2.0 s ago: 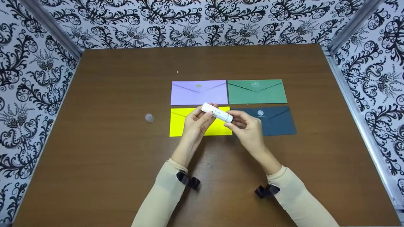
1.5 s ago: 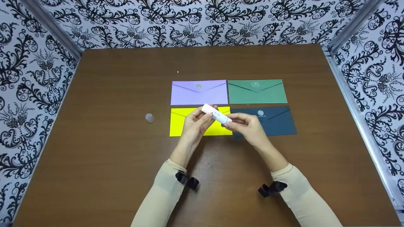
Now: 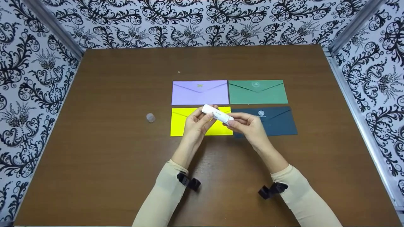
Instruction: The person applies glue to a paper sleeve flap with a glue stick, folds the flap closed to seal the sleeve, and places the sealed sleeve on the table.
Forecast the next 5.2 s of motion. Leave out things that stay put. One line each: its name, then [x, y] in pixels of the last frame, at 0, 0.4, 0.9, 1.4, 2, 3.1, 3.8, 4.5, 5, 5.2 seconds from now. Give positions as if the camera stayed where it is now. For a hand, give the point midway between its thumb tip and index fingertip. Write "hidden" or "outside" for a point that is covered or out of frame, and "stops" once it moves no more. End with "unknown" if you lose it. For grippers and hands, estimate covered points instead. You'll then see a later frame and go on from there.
left hand: [213, 112] [213, 111] [213, 112] [213, 112] [213, 112] [213, 114] [213, 112] [191, 100] [174, 98] [168, 99]

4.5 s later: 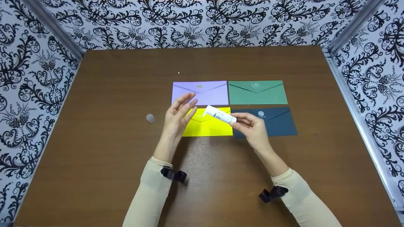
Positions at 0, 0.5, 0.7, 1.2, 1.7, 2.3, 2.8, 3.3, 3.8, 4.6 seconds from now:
translucent glue stick cap: [150, 118] [150, 118] [150, 118] [150, 118] [150, 118] [150, 118] [150, 118] [150, 116] [153, 110] [166, 104]
left hand: [190, 101] [174, 98] [168, 100] [161, 103] [161, 103] [156, 110] [154, 115] [152, 115] [154, 109] [167, 103]

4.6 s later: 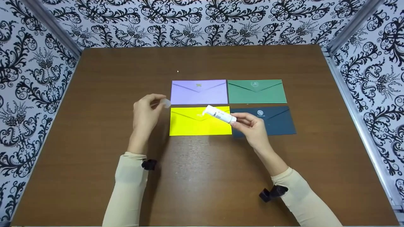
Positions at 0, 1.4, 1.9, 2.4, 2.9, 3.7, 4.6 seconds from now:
translucent glue stick cap: [165, 103] [201, 108] [203, 109] [205, 110] [207, 111] [209, 113] [210, 115]
left hand: [166, 102] [199, 108] [201, 108] [203, 109] [206, 111] [208, 113] [208, 116]

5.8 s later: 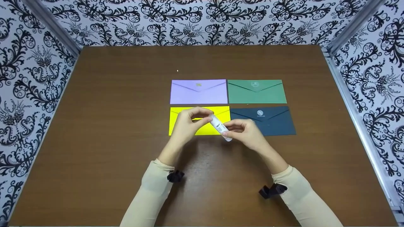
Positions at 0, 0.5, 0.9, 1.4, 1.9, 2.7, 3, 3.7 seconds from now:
white glue stick: [220, 128] [221, 129] [223, 124] [229, 116] [242, 104] [286, 82] [296, 84] [299, 92]
translucent glue stick cap: [213, 119] [215, 119] [216, 114] [224, 106] [242, 93] [291, 73] [301, 76] [304, 86]
left hand: [214, 118] [216, 119] [216, 117] [213, 119] [211, 121] [208, 122] stops
right hand: [224, 132] [223, 132] [225, 128] [231, 120] [244, 108] [287, 85] [297, 86] [301, 94]

